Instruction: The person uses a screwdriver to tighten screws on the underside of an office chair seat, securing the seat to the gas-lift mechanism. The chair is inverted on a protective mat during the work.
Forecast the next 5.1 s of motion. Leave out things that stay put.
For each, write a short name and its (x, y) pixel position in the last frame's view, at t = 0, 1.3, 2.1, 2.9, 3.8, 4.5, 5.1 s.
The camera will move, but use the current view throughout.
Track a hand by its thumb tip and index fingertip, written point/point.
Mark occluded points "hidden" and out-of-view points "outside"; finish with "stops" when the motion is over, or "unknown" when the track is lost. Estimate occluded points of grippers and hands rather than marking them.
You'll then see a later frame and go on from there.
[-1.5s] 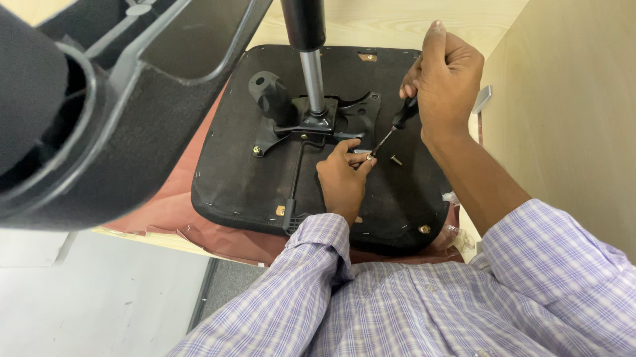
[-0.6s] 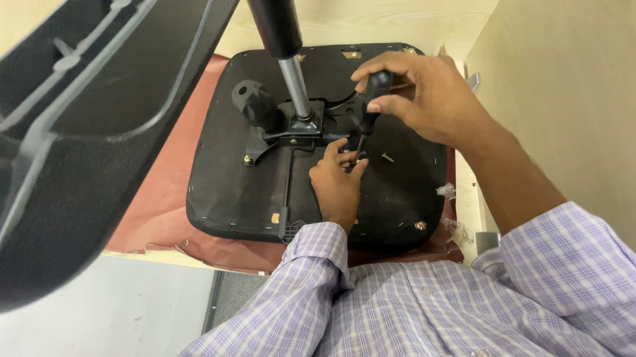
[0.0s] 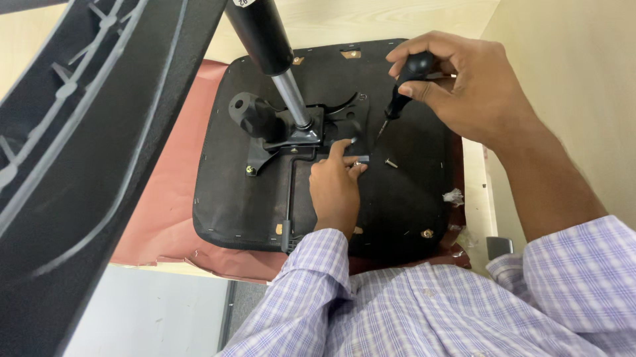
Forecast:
black-handled screwdriver: (399, 99) (394, 106) (390, 113) (452, 51) (450, 70) (445, 56) (455, 51)
small brass-colored screw: (359, 164) (364, 167) (364, 166) (362, 137) (363, 87) stops
left hand: (361, 167)/(349, 144) (362, 172)/(352, 141) (369, 170)/(355, 144) (364, 139)/(352, 124) (351, 88)/(360, 75) (365, 105)/(364, 87) (413, 166)/(401, 151)
right hand: (403, 87)/(394, 61) (398, 91)/(392, 62) (395, 102)/(386, 75) (462, 36)/(472, 21) (460, 51)/(474, 34) (458, 31)/(471, 12) (474, 33)/(490, 11)

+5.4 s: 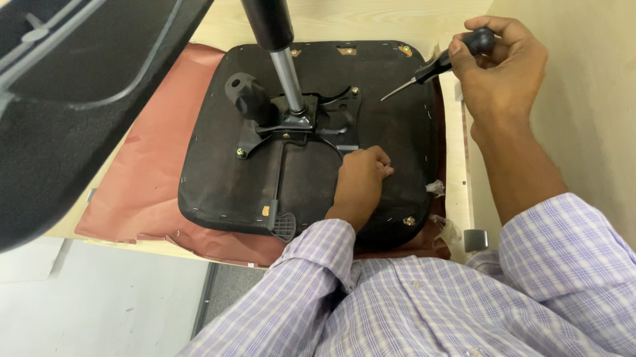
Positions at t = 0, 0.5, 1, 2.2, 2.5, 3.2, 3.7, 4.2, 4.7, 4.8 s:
black-handled screwdriver: (438, 66) (438, 70) (429, 73) (414, 88) (408, 96) stops
small brass-colored screw: hidden hidden hidden (346, 147) (344, 151) (340, 161) (340, 155) (341, 159) (356, 154) (355, 154)
left hand: (392, 167)/(385, 164) (362, 145)/(350, 151) (366, 152)/(355, 152) (347, 143)/(343, 143) (341, 146)/(338, 149) (355, 163)/(343, 164) (354, 157)/(341, 154) (344, 157)/(343, 154) (350, 157)/(356, 151) (350, 154)/(356, 149)
right hand: (453, 48)/(469, 29) (454, 49)/(467, 31) (445, 52)/(456, 34) (430, 65)/(437, 46) (418, 76)/(422, 59) (420, 78)/(424, 60) stops

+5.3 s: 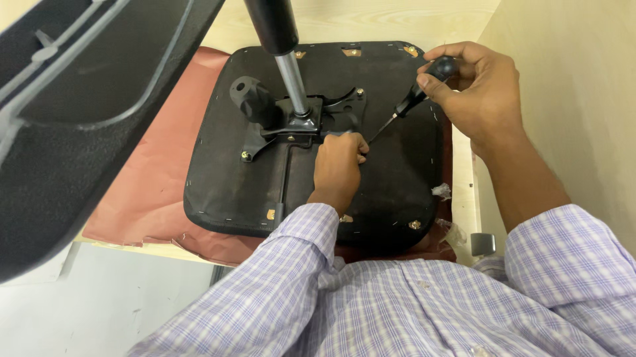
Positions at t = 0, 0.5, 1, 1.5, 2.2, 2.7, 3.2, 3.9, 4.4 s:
black-handled screwdriver: (411, 99) (399, 97) (383, 113) (377, 116) (361, 113) stops
left hand: (358, 156)/(363, 150) (355, 167)/(340, 138) (356, 164)/(342, 142) (354, 165)/(344, 148) (355, 162)/(348, 152) (357, 163)/(342, 141) (359, 160)/(340, 140) (355, 163)/(340, 135) (360, 159)/(352, 141)
right hand: (421, 78)/(427, 61) (410, 77)/(416, 60) (390, 103)/(386, 78) (382, 104)/(375, 80) (346, 105)/(364, 79) (366, 104)/(358, 74) (358, 110)/(348, 88) (359, 109)/(355, 80) (359, 103)/(357, 76)

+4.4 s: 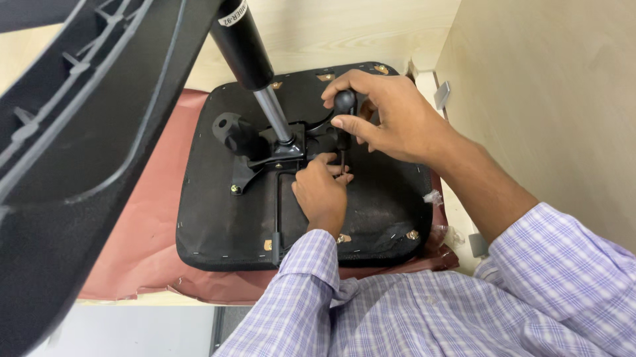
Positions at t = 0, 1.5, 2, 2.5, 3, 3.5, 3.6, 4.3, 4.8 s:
black-handled screwdriver: (344, 132) (343, 138) (349, 140) (347, 131) (357, 131) (350, 137) (351, 138) (348, 143) (346, 138)
left hand: (348, 174)/(338, 159) (343, 180)/(338, 160) (344, 182)/(334, 165) (353, 182)/(335, 168) (337, 182)/(337, 158) (348, 180)/(338, 162) (340, 179)/(336, 160) (345, 184)/(334, 148) (350, 179)/(331, 154)
right hand: (337, 123)/(331, 99) (343, 129)/(323, 110) (340, 134)/(338, 113) (346, 122)/(353, 90) (355, 110)/(343, 95) (335, 123)/(340, 109) (338, 121)/(334, 110) (340, 135)/(333, 121) (328, 139)/(343, 113)

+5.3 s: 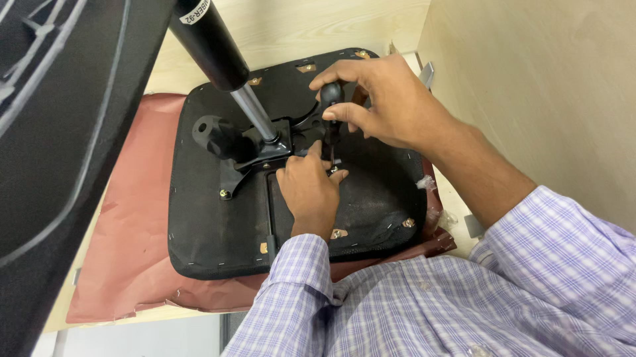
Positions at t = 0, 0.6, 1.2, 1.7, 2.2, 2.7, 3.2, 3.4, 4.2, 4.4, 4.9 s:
left hand: (342, 175)/(316, 147) (340, 174)/(317, 145) (333, 173)/(324, 144) (330, 169)/(329, 164) (335, 167)/(327, 160) (337, 173)/(323, 156) (338, 173)/(324, 154) (341, 169)/(327, 155) (339, 173)/(322, 154) stops
right hand: (329, 116)/(320, 88) (330, 112)/(320, 92) (334, 110)/(317, 89) (311, 104)/(322, 86) (306, 114)/(331, 90) (315, 113)/(330, 80) (334, 104)/(309, 87) (328, 114)/(334, 84) (327, 123)/(337, 98) (316, 114)/(340, 97) (337, 105)/(327, 90)

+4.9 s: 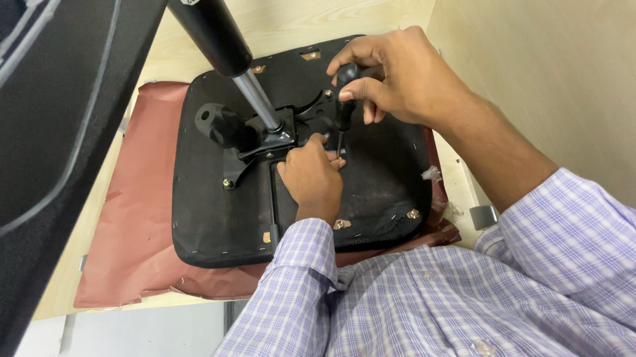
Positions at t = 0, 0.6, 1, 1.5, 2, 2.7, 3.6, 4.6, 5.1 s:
black-handled screwdriver: (345, 107) (339, 116) (340, 115) (339, 112) (342, 110) (339, 110) (342, 112) (331, 119) (331, 108)
right hand: (343, 89)/(333, 73) (330, 105)/(317, 84) (318, 115)/(344, 80) (330, 102)/(338, 73) (338, 96)/(321, 80) (339, 97)/(327, 85) (329, 98)/(360, 74) (330, 107)/(317, 92) (313, 95)/(313, 68)

